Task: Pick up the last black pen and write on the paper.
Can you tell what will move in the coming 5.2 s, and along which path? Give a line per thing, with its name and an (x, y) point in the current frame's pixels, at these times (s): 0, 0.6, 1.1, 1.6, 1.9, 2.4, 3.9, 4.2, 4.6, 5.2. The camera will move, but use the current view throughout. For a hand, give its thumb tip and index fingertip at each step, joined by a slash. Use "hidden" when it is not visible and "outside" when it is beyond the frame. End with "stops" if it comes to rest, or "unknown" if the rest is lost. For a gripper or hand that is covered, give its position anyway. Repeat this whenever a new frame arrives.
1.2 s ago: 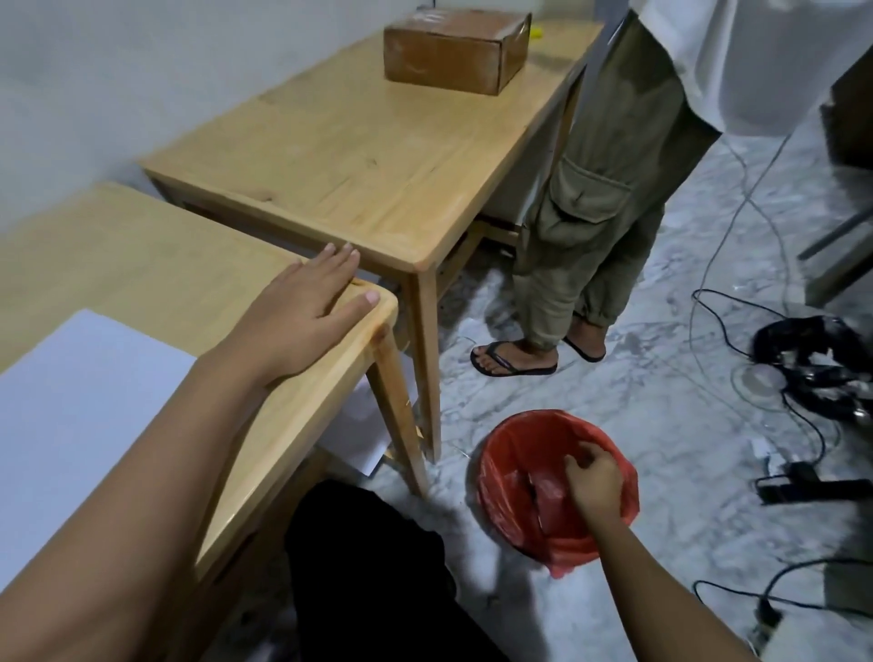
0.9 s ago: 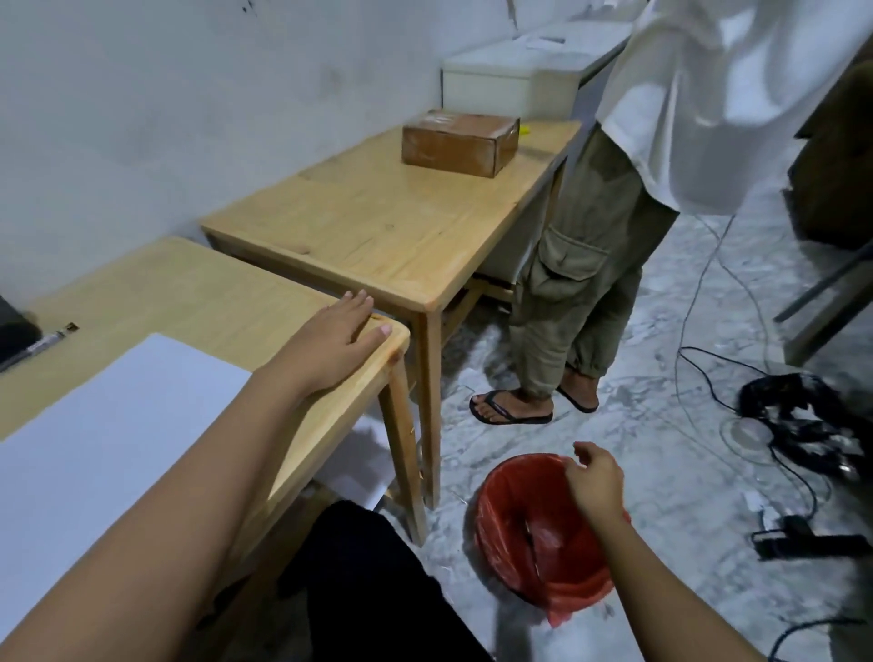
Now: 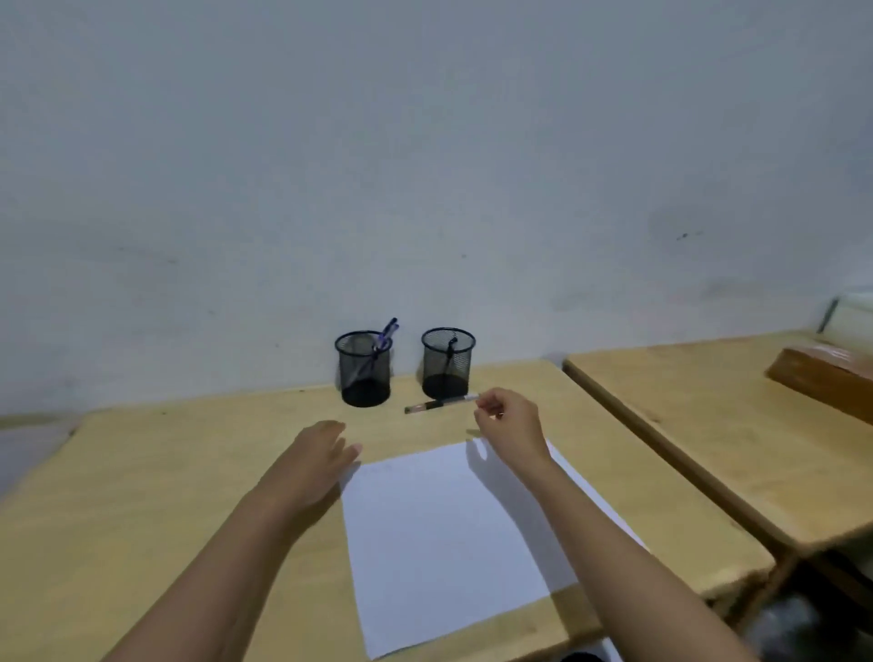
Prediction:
black pen with white label: (443, 403) (455, 409) (417, 412) (398, 400) (425, 400) (421, 401) (449, 424) stops
clear and black pen cap: (419, 407) (416, 410) (374, 412) (355, 397) (370, 404) (333, 418) (336, 451) stops
left hand: (364, 444)/(348, 422) (323, 455)/(305, 432) (375, 414)/(381, 409) (338, 403)/(337, 388) (365, 409)/(364, 403) (335, 412)/(342, 404) (370, 504)/(357, 458) stops
right hand: (486, 414)/(478, 408) (426, 409)/(421, 409) (389, 411)/(378, 409) (416, 405)/(413, 395) (398, 396)/(401, 397) (408, 396)/(411, 395) (405, 448)/(427, 439) stops

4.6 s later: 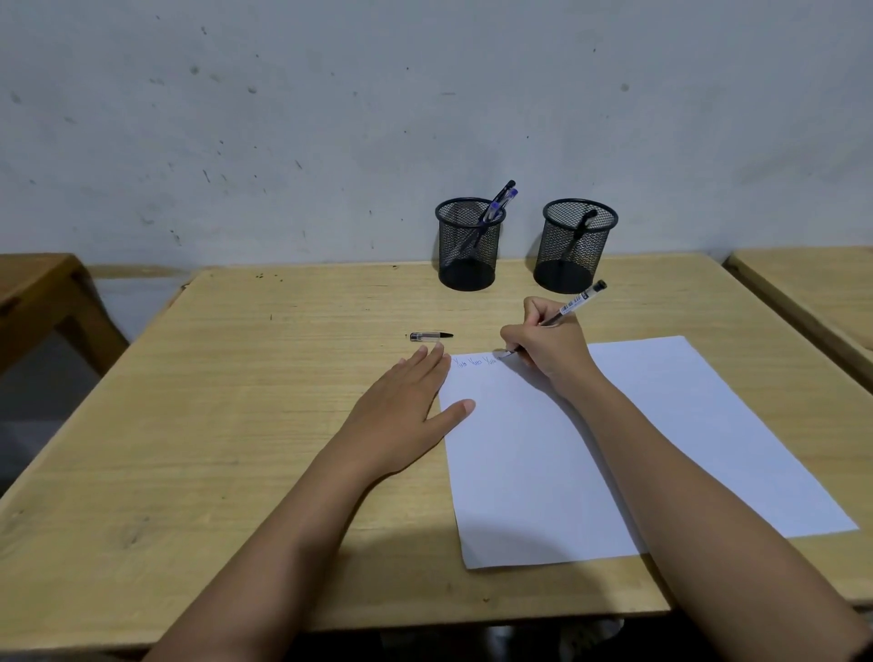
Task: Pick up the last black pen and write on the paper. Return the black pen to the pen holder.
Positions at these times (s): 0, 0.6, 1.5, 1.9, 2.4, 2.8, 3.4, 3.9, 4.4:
black pen with white label: (557, 317) (558, 316) (575, 316) (562, 300) (558, 293) (568, 282) (546, 296) (693, 217) (630, 195)
clear and black pen cap: (431, 336) (431, 336) (431, 336) (432, 333) (460, 308) (483, 300) (502, 272) (757, 180) (661, 171)
left hand: (469, 397)/(452, 344) (470, 397)/(451, 345) (468, 396)/(453, 348) (432, 340)/(425, 312) (467, 320)/(468, 310) (497, 310)/(501, 289) (504, 280)/(503, 261) (574, 237)/(555, 217) (599, 229)/(551, 194)
right hand: (507, 341)/(536, 334) (513, 342)/(540, 333) (520, 326)/(550, 326) (512, 302)/(518, 295) (507, 301)/(515, 295) (515, 298)/(521, 285) (567, 316)/(571, 304) (647, 239)/(666, 228) (611, 196)/(611, 198)

